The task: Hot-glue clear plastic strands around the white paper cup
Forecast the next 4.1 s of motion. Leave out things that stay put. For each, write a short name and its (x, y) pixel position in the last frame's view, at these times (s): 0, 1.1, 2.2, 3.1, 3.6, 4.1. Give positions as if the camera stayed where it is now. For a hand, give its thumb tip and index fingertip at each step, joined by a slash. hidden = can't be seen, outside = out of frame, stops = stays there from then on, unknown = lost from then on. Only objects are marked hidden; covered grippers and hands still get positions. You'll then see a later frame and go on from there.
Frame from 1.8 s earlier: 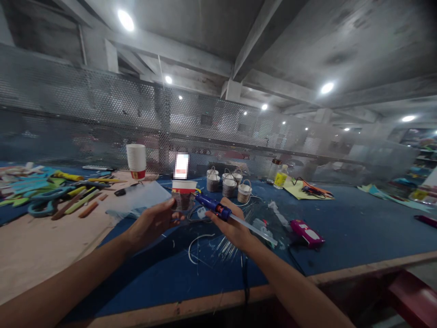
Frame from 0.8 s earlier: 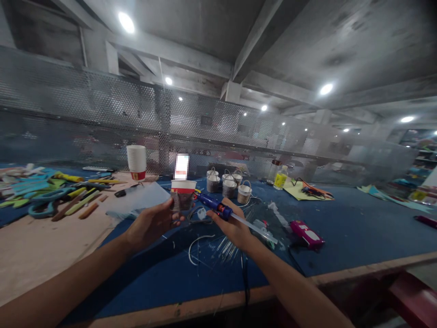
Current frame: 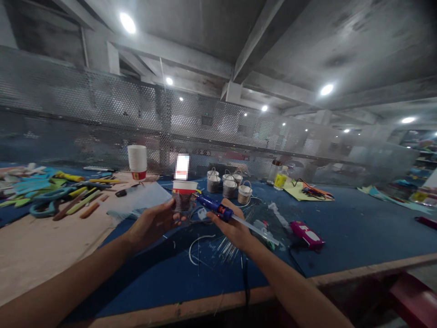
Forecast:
blue hot glue gun: (218, 210) (219, 208) (232, 222) hidden hidden hidden
left hand: (179, 202)/(186, 201) (178, 202)/(184, 200) (180, 205)/(186, 195) (185, 205)/(191, 201) stops
right hand: (209, 215)/(221, 221) (208, 213)/(222, 219) (236, 225)/(238, 215) (199, 200)/(197, 206) (201, 200)/(198, 207) (203, 199)/(201, 208)

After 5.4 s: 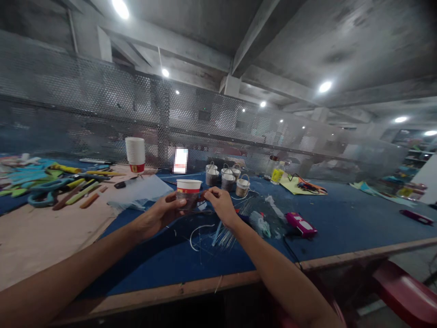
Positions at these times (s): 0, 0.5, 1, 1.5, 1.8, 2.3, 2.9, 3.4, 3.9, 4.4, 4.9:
white paper cup with red band: (188, 192) (190, 194) (192, 195) (190, 194) (190, 194) (191, 195) (192, 195) (190, 195) (186, 194) (177, 187) (178, 185)
blue hot glue gun: hidden hidden (239, 213) (239, 213) (239, 213) (239, 213) (239, 213) (239, 213) (239, 213) (232, 212) (228, 210)
left hand: (189, 201)/(194, 194) (190, 203)/(196, 194) (190, 199)/(194, 196) (194, 201)/(195, 197) (195, 201)/(196, 198) (194, 202)/(197, 199) (193, 199)/(196, 197) (195, 201)/(198, 198) (192, 197)/(194, 194) (183, 189)/(184, 190) (180, 189)/(182, 189)
right hand: (204, 193)/(204, 200) (202, 192)/(201, 200) (203, 193)/(203, 202) (200, 195)/(198, 203) (200, 195)/(197, 203) (200, 196)/(199, 204) (198, 190)/(199, 201) (198, 197)/(198, 206) (199, 192)/(202, 204) (197, 200)/(195, 193) (232, 214)/(233, 207)

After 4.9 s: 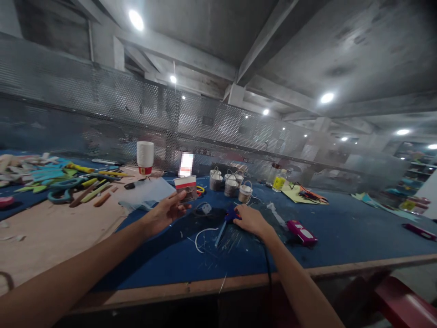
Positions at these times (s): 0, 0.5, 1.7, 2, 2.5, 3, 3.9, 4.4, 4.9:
blue hot glue gun: (231, 215) (236, 204) (219, 204) (218, 204) (218, 204) (219, 205) (220, 204) stops
left hand: (188, 192)/(190, 192) (189, 194)/(192, 193) (192, 198)/(197, 195) stops
right hand: (235, 219)/(235, 212) (237, 207)/(238, 204) (210, 210)/(222, 214) (210, 210)/(222, 215) (210, 210)/(222, 216) (210, 211)/(222, 216) (212, 210)/(223, 216) stops

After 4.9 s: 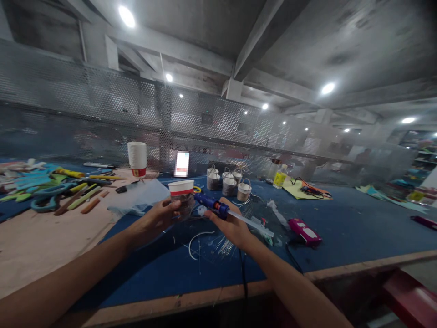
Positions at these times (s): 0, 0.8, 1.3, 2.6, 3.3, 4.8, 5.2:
blue hot glue gun: (214, 206) (217, 204) (218, 202) (237, 214) (241, 220) stops
right hand: (206, 212)/(220, 218) (207, 211)/(219, 214) (207, 209)/(212, 210) (241, 220)/(243, 213) (177, 213)/(183, 203) (202, 196)/(202, 203) (202, 198)/(202, 205)

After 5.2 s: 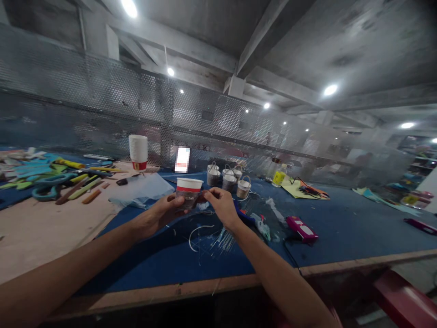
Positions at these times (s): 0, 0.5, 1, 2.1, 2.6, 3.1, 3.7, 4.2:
left hand: (186, 197)/(197, 194) (187, 197)/(197, 194) (188, 195)/(191, 192) (191, 195)/(197, 197) (196, 204)/(196, 197) (196, 203)/(197, 199) (197, 202)/(198, 200) (193, 200)/(197, 197)

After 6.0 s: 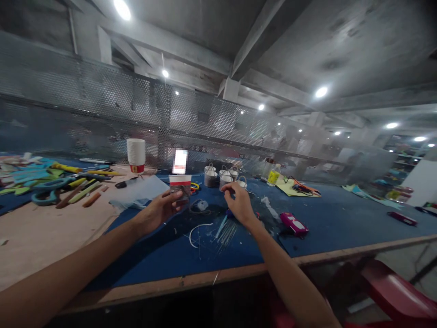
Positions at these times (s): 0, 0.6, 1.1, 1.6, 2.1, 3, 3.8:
blue hot glue gun: (229, 212) (233, 211) (240, 195) (219, 185) (215, 194) stops
right hand: (226, 192)/(222, 191) (236, 216)/(238, 208) (231, 200)/(232, 199) (206, 196)/(208, 200) (203, 207)/(212, 212) stops

